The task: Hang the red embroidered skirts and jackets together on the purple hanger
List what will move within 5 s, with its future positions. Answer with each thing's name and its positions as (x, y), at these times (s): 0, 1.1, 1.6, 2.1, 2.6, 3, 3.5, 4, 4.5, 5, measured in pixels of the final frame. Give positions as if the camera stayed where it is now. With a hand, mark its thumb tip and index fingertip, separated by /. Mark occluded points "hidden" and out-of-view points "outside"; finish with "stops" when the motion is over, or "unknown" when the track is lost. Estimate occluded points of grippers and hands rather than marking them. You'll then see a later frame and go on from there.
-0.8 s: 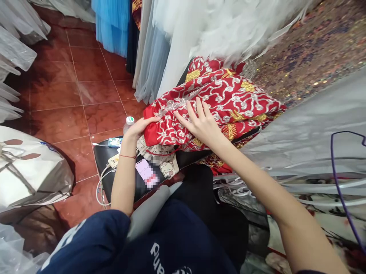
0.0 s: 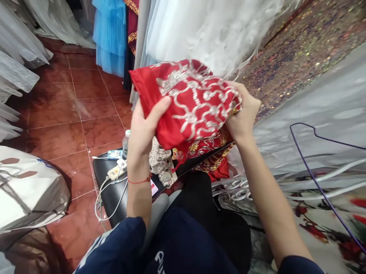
red embroidered skirt: (192, 110) (197, 121) (191, 120) (186, 115) (336, 110) (284, 170) (273, 180) (293, 186) (297, 198) (304, 196)
purple wire hanger: (337, 164) (337, 164) (337, 164) (337, 164) (337, 164) (337, 164) (337, 164) (337, 164) (347, 154) (351, 160)
left hand: (166, 98)/(162, 92) (140, 119)/(141, 118) unknown
right hand: (224, 101)/(221, 81) (181, 137)/(172, 127) (173, 144)/(164, 127) (202, 88)/(192, 82) (359, 110)/outside (299, 188)/(310, 177) (301, 228)/(292, 217) (342, 258)/(326, 253) outside/(354, 258) outside

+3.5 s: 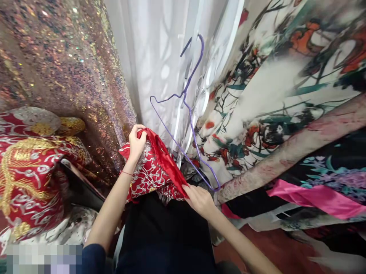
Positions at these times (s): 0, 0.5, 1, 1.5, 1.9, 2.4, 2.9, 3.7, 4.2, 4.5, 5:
red embroidered skirt: (153, 171) (162, 168) (171, 173) (172, 168) (175, 166) (180, 161) (191, 155) (182, 169) (174, 168) (167, 157) (172, 158)
purple wire hanger: (182, 110) (182, 110) (180, 108) (180, 110) (183, 110) (185, 109) (186, 108) (185, 108) (187, 110) (182, 106) (190, 104)
left hand: (144, 132)/(144, 130) (167, 120)/(166, 123) (149, 135)/(145, 136) (149, 143)/(147, 145) (152, 142)/(150, 144) (154, 143)/(152, 145) (158, 146)/(158, 149) (151, 178)/(148, 165) (133, 151)/(134, 152) (118, 117)/(117, 120) (119, 112)/(115, 120)
right hand: (188, 192)/(182, 187) (204, 202)/(200, 203) (226, 179)/(221, 180) (239, 163)/(231, 162) (245, 160)/(237, 159) (249, 151)/(240, 147) (245, 118)/(231, 115) (203, 136)/(206, 142) (207, 135)/(211, 142) (206, 135)/(209, 141) (213, 135)/(216, 139)

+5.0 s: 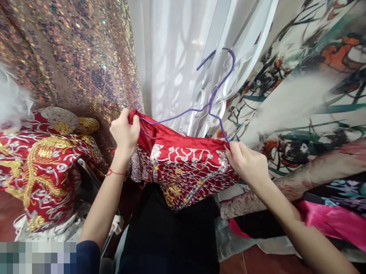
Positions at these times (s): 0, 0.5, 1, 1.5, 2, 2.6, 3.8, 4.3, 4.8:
red embroidered skirt: (183, 166) (178, 165) (184, 156) (191, 160) (188, 169) (186, 168) (193, 159) (198, 162) (199, 162)
right hand: (227, 146)/(230, 150) (188, 156)/(189, 147) (158, 175)/(162, 175) (154, 210)/(154, 179) (153, 269)/outside (174, 134)/(169, 137) (172, 169)/(168, 168) (157, 171)/(154, 172) (159, 169)/(159, 171)

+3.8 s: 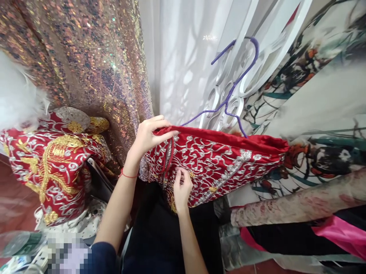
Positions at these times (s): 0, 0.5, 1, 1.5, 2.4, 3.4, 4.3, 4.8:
red embroidered skirt: (203, 161) (209, 164) (210, 164) (210, 165) (210, 165) (208, 166) (208, 162) (209, 162)
left hand: (177, 132)/(172, 133) (179, 136)/(174, 136) (180, 138)/(175, 137) (178, 139)/(175, 137) (151, 165)/(150, 161) (164, 179)/(164, 177) (167, 169)/(169, 172) (157, 170)/(158, 178)
right hand: (180, 171)/(176, 169) (164, 171)/(161, 172) (166, 169)/(166, 172) (166, 170)/(166, 174) (166, 172)/(165, 177) (163, 160)/(160, 166) (168, 154)/(164, 163) (172, 147)/(170, 151)

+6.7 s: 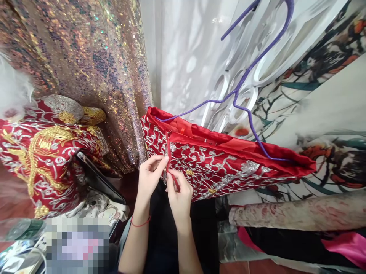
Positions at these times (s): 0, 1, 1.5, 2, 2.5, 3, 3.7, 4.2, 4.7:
left hand: (168, 158)/(167, 163) (153, 166)/(151, 165) (153, 166)/(148, 167) (164, 167)/(155, 158) (162, 167)/(154, 163) (165, 170)/(164, 168) (151, 184)/(144, 178) (132, 168)/(131, 166) (162, 166)/(160, 172)
right hand: (170, 175)/(166, 172) (157, 164)/(156, 164) (158, 172)/(152, 175) (164, 169)/(166, 167) (166, 168)/(162, 167) (161, 171)/(162, 177) (163, 172)/(161, 180) (168, 169)/(165, 176) (165, 169)/(166, 169)

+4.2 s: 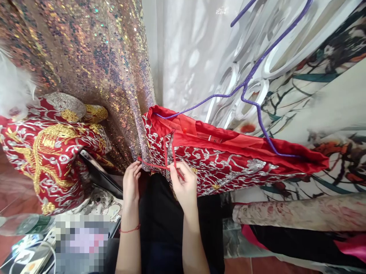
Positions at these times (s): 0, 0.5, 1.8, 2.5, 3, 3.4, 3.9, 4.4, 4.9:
red embroidered skirt: (220, 161) (221, 163) (221, 163) (225, 167) (224, 165) (227, 168) (204, 168) (212, 157) (212, 152)
left hand: (135, 166)/(135, 164) (165, 164)/(164, 169) (145, 137)/(149, 131) (175, 162)/(169, 157) (163, 138)/(162, 139) (154, 128)/(153, 128) (150, 113)/(149, 113) (157, 112)/(158, 107) (146, 96)/(148, 105)
right hand: (172, 167)/(169, 173) (168, 166)/(169, 166) (168, 163)/(167, 160) (172, 151)/(164, 148) (180, 141)/(176, 140) (197, 133)/(192, 132) (207, 132)/(202, 131) (294, 172)/(320, 153) (344, 143)/(322, 141)

